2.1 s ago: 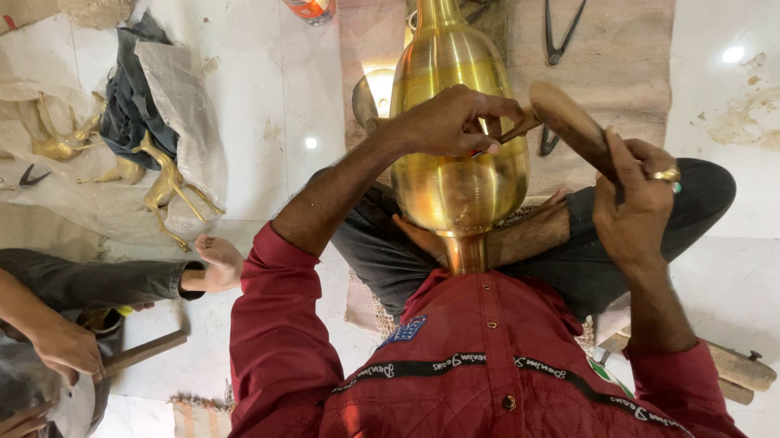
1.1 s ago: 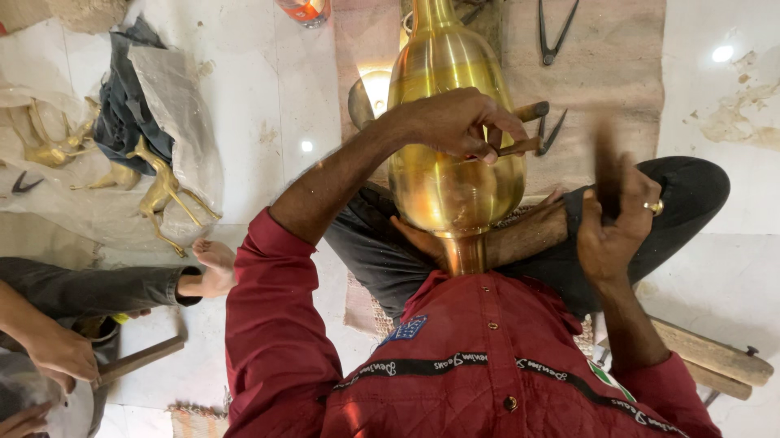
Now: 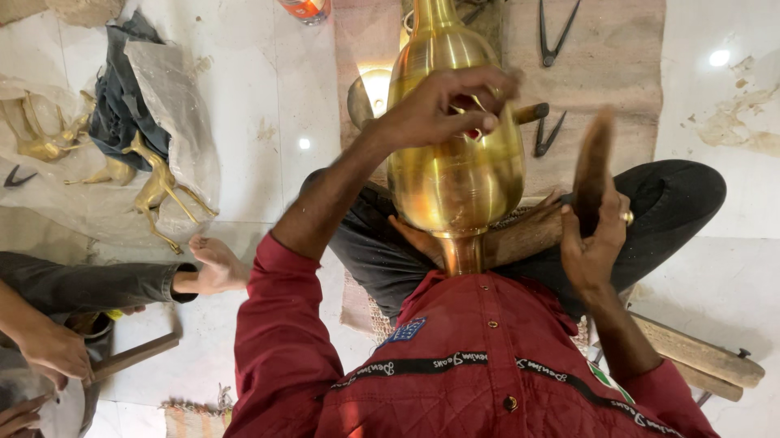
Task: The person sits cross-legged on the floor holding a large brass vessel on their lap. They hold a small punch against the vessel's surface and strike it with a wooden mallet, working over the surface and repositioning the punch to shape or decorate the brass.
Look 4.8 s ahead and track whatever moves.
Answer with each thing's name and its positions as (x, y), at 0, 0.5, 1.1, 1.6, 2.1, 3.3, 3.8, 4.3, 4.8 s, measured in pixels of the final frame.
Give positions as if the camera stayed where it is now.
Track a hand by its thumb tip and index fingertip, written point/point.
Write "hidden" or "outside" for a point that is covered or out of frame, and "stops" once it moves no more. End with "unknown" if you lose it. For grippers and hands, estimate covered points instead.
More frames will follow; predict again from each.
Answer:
wooden mallet stick: (592, 176) (543, 127) (556, 85) (537, 87) (559, 93) (623, 103) (605, 134) (574, 138) (579, 148)
small metal punch: (500, 97) (471, 120) (471, 122) (476, 123) (485, 122) (496, 133) (500, 134) (504, 139) (503, 148)
left hand: (499, 122)/(519, 89) (472, 141)/(476, 102) (473, 142)/(474, 99) (477, 141)/(478, 100) (483, 143)/(491, 102) (485, 152)/(506, 115) (487, 152)/(511, 122) (487, 152)/(513, 127) (481, 155)/(517, 133)
right hand: (570, 208)/(604, 172) (582, 166)/(570, 125) (588, 120)/(586, 76) (589, 107)/(564, 81) (600, 122)/(587, 79) (603, 150)/(632, 106) (602, 164)/(612, 126) (606, 179)/(606, 137) (603, 180)/(601, 143)

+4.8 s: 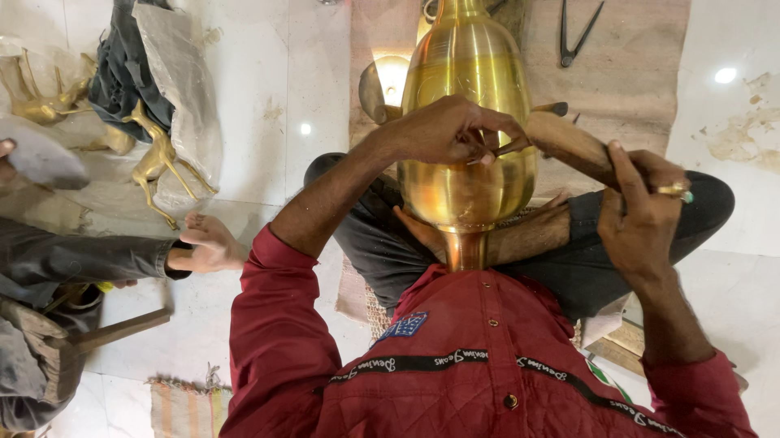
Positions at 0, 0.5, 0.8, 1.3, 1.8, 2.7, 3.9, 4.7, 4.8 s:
wooden mallet stick: (585, 153) (592, 152) (657, 149) (676, 136) (685, 136) (596, 149) (585, 151) (589, 158) (585, 167)
small metal punch: (509, 147) (512, 145) (511, 147) (507, 147) (504, 150) (500, 150) (488, 153) (341, 123) (358, 138)
left hand: (487, 152)/(526, 133) (487, 149)/(527, 126) (480, 148)/(525, 131) (482, 154)/(519, 131) (483, 157)/(517, 133) (478, 156)/(516, 132) (475, 170)/(497, 138) (351, 129)/(339, 112) (362, 140)/(355, 128)
right hand: (606, 187)/(608, 150) (611, 187)/(624, 147) (614, 183)/(644, 151) (622, 180)/(676, 140) (627, 182)/(689, 139) (616, 181)/(628, 147) (620, 181)/(618, 149) (576, 204)/(593, 165) (558, 193)/(566, 174)

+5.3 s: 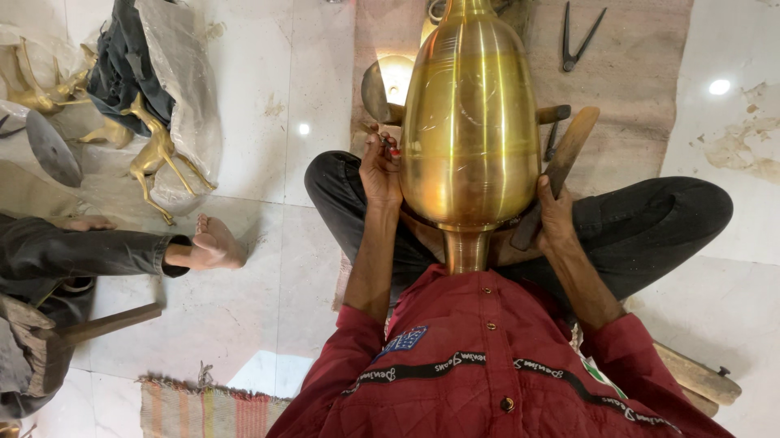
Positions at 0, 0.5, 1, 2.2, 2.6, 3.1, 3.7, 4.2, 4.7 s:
wooden mallet stick: (556, 175) (543, 170) (601, 178) (575, 48) (554, 41) (522, 41) (557, 6) (505, 40) (500, 31)
small metal punch: (380, 136) (376, 137) (403, 114) (477, 97) (476, 89) (471, 86) (463, 89) (459, 91) (455, 90)
left hand: (372, 130)/(373, 119) (379, 138)/(375, 126) (418, 131)/(409, 104) (473, 121)/(484, 78) (475, 115)/(482, 72) (475, 110)/(479, 66) (467, 111)/(463, 68) (467, 111)/(458, 69) (465, 111)/(454, 75)
right hand: (543, 176)/(533, 171) (542, 179)/(510, 167) (579, 179)/(582, 178) (605, 93)/(605, 30) (586, 70)/(561, 26) (585, 57)/(555, 14) (569, 43)/outside (571, 44)/(528, 3) (563, 36)/outside

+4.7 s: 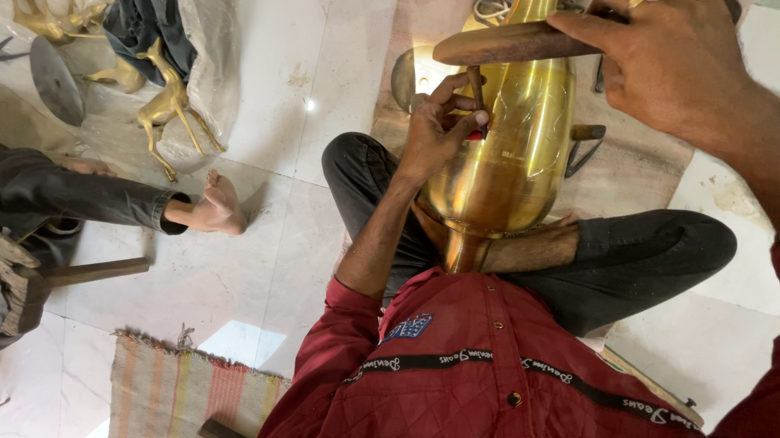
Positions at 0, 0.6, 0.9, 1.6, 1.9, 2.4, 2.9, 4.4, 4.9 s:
wooden mallet stick: (536, 41) (533, 38) (521, 42) (517, 54) (506, 49) (509, 51) (494, 27) (488, 74) (464, 64)
small metal punch: (478, 92) (480, 90) (477, 95) (471, 104) (470, 104) (470, 106) (468, 106) (462, 122) (460, 133)
left hand: (484, 115)/(479, 77) (486, 112)/(478, 75) (484, 117)/(478, 83) (479, 122)/(467, 86) (479, 125)/(465, 90) (480, 126)/(466, 91) (480, 126)/(466, 94) (476, 137)/(454, 110) (472, 144)/(447, 117)
right hand: (597, 57)/(557, 9) (588, 62)/(548, 8) (581, 62)/(542, 12) (595, 60)/(550, 19) (580, 60)/(529, 15) (573, 64)/(520, 13) (575, 66)/(516, 14) (552, 83)/(500, 42) (548, 78)/(489, 26)

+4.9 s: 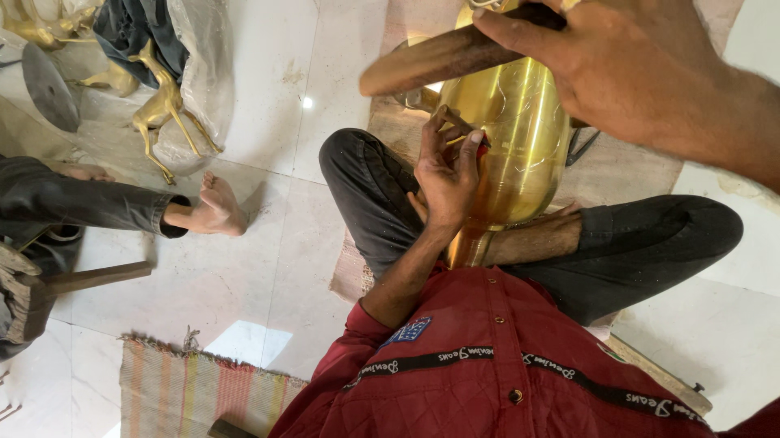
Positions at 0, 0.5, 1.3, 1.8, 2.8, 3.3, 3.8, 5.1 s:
wooden mallet stick: (463, 52) (462, 55) (456, 57) (472, 77) (558, 88) (572, 89) (564, 64) (541, 38)
small metal punch: (461, 124) (461, 126) (464, 130) (460, 128) (482, 116) (495, 116) (490, 119) (477, 117)
left hand: (473, 135)/(446, 108) (474, 137)/(447, 112) (478, 141)/(453, 115) (477, 138)/(452, 116) (487, 133)/(483, 91) (492, 135)/(499, 90) (489, 138)/(492, 97) (486, 136)/(472, 96)
right hand: (550, 63)/(487, 11) (539, 60)/(489, 17) (556, 78)/(498, 34) (541, 73)/(498, 49) (620, 111)/(587, 67) (640, 118)/(605, 83) (619, 96)/(599, 39) (609, 72)/(556, 31)

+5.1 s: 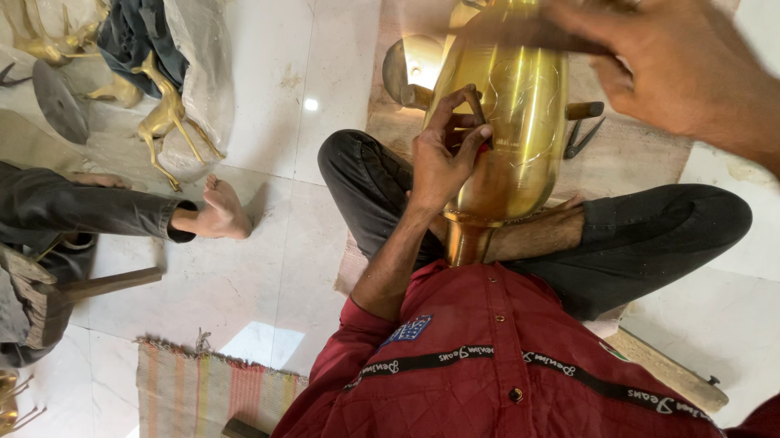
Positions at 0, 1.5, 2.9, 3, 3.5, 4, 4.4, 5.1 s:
wooden mallet stick: (536, 30) (511, 79) (500, 80) (499, 83) (522, 89) (521, 91) (507, 63) (509, 82)
small metal punch: (477, 112) (469, 130) (472, 141) (472, 142) (472, 138) (475, 142) (476, 140) (480, 145)
left hand: (486, 131)/(471, 92) (482, 143)/(459, 116) (482, 153)/(463, 125) (482, 155)/(462, 127) (482, 149)/(460, 120) (483, 154)/(466, 129) (486, 153)/(467, 125) (488, 157)/(472, 128)
right hand: (607, 61)/(551, 23) (593, 73)/(528, 51) (587, 97)/(533, 56) (597, 93)/(530, 69) (595, 90)/(529, 62) (592, 95)/(534, 71) (599, 108)/(539, 63) (591, 106)/(549, 46)

